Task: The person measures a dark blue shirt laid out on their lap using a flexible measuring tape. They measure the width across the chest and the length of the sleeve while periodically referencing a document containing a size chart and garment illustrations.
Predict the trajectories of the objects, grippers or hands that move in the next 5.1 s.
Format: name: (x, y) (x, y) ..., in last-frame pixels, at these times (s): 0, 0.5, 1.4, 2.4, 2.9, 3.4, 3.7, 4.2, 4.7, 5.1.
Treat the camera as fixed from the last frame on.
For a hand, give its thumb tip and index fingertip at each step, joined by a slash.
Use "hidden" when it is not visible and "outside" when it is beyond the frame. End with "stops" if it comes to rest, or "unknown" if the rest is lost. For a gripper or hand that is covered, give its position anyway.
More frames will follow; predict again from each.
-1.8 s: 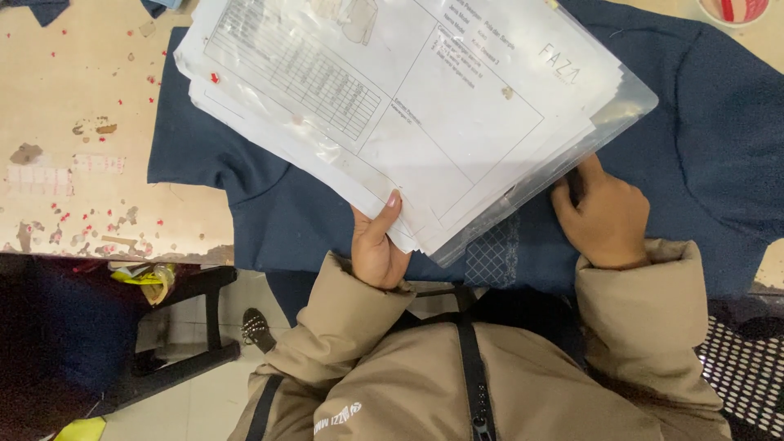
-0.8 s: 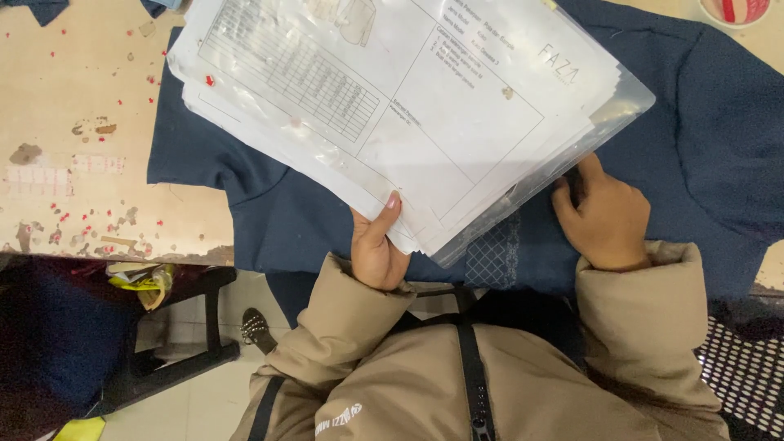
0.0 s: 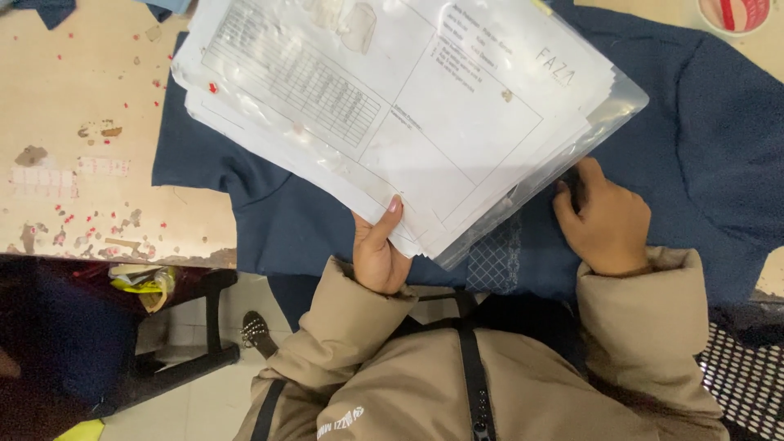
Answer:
stack of size chart papers in a plastic sleeve: (402, 96) (401, 92) (393, 93) (385, 92) (385, 92) (382, 92) (378, 108) (385, 112) (392, 117) (394, 117)
left hand: (396, 202)/(370, 164) (397, 202)/(371, 166) (397, 203)/(370, 167) (394, 201)/(370, 166) (394, 201)/(370, 166) (394, 201)/(369, 167) (392, 193)/(362, 158) (355, 178)/(377, 163) (382, 176)/(362, 126) (388, 184)/(368, 138)

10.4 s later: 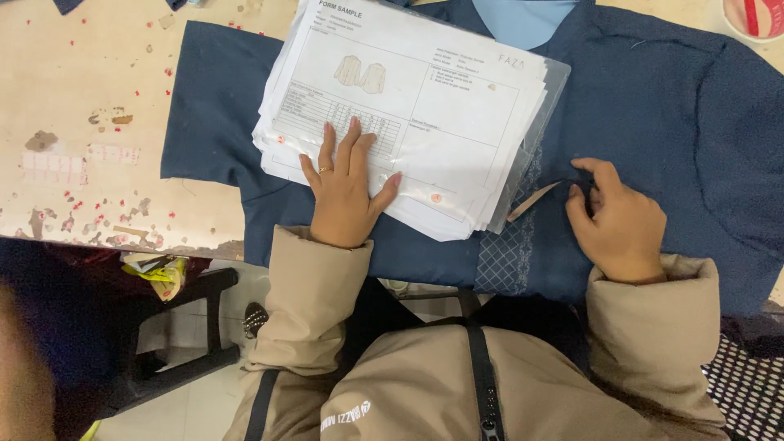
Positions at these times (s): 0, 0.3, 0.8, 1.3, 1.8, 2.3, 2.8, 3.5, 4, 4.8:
stack of size chart papers in a plastic sleeve: (409, 113) (409, 113) (409, 113) (408, 115) (414, 94) (238, 36) (183, 39) (178, 73) stops
multicolored measuring tape: (541, 192) (542, 192) (541, 192) (541, 193) (543, 191) (537, 196) (538, 194) (542, 226) (265, 206) (280, 207)
left hand: (400, 175)/(371, 136) (400, 175)/(378, 138) (397, 180)/(379, 166) (355, 188)/(415, 171) (378, 141)/(432, 152) (219, 65)/(274, 57) (162, 101)/(206, 71) (233, 185)/(226, 186) (247, 207)/(215, 182) (249, 205)/(209, 180)
right hand: (580, 190)/(578, 165) (580, 189)/(578, 165) (579, 187)/(578, 164) (579, 190)/(578, 165) (580, 188)/(578, 165) (579, 190)/(579, 166) (582, 186)/(578, 166) (552, 232)/(531, 193) (284, 209)/(272, 207) (312, 209)/(303, 209)

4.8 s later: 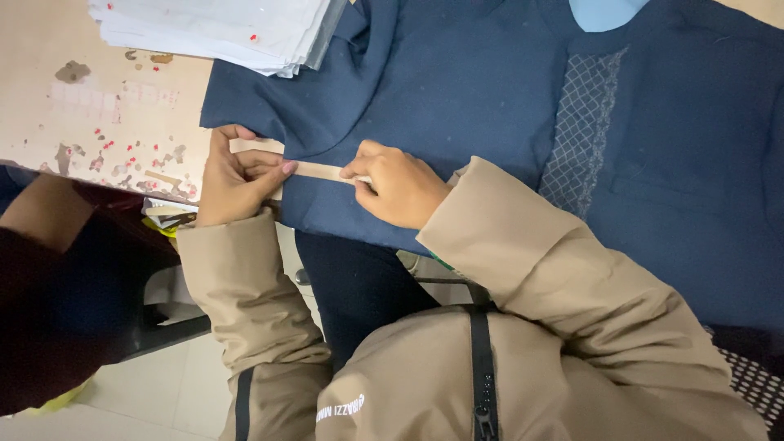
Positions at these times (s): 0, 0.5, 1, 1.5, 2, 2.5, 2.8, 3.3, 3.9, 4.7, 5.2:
multicolored measuring tape: (325, 173) (377, 184) (483, 194) (471, 198) (474, 197) (504, 202) (581, 218) (584, 220) (577, 222) stops
left hand: (291, 167)/(252, 136) (291, 163)/(255, 136) (286, 158)/(247, 141) (280, 162)/(240, 147) (358, 156)/(315, 118) (565, 288)/(569, 207) (560, 297)/(568, 213) (562, 292)/(571, 214) (564, 292)/(569, 216) (562, 291)/(564, 217) (569, 258)/(571, 218)
right hand: (361, 179)/(349, 177) (416, 204)/(397, 183) (599, 218)/(576, 201) (585, 224)/(565, 214) (575, 221)/(576, 220) (599, 225)/(581, 203) outside outside outside outside outside

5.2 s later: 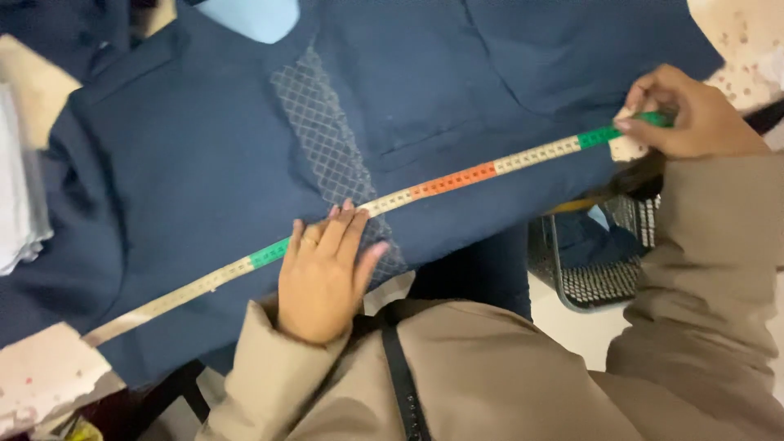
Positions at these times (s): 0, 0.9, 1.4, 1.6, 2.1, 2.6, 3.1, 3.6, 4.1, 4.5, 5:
stack of size chart papers in a plastic sleeve: (21, 190) (21, 190) (22, 213) (3, 202) outside outside outside outside outside outside outside
multicolored measuring tape: (386, 203) (236, 187) (309, 138) (310, 142) (307, 141) (305, 135) (307, 134) (306, 134) (306, 136) (307, 136) (302, 131)
left hand: (381, 250)/(362, 215) (129, 206)/(93, 188) outside outside outside outside outside outside outside outside outside
right hand: (621, 126)/(629, 105) (291, 170)/(285, 166) (336, 129)/(338, 129) (337, 133)/(337, 133) (336, 133)/(334, 133) (337, 128)/(336, 128) (339, 129)/(336, 127) (338, 130)/(333, 128) (338, 131)/(334, 129) (337, 132)/(333, 130) (332, 134)/(328, 125)

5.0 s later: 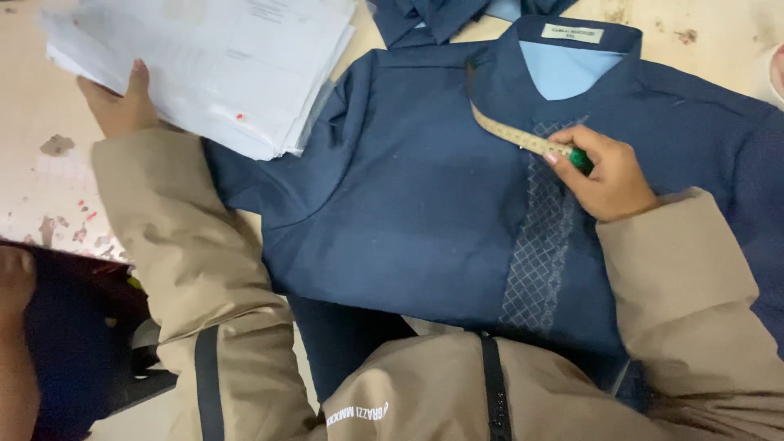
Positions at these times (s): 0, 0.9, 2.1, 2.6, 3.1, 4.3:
multicolored measuring tape: (524, 140) (508, 124) (388, 60) (507, 53) (587, 72) (584, 79)
left hand: (135, 59)/(96, 59) (445, 94)/(433, 121) (372, 97)/(382, 59) (378, 90)/(387, 46) (380, 98)/(389, 44) (398, 70)/(379, 53)
right hand: (552, 155)/(547, 147) (500, 114)/(485, 110) (388, 51)/(410, 69) (498, 60)/(521, 64) (777, 96)/outside (772, 103)/outside

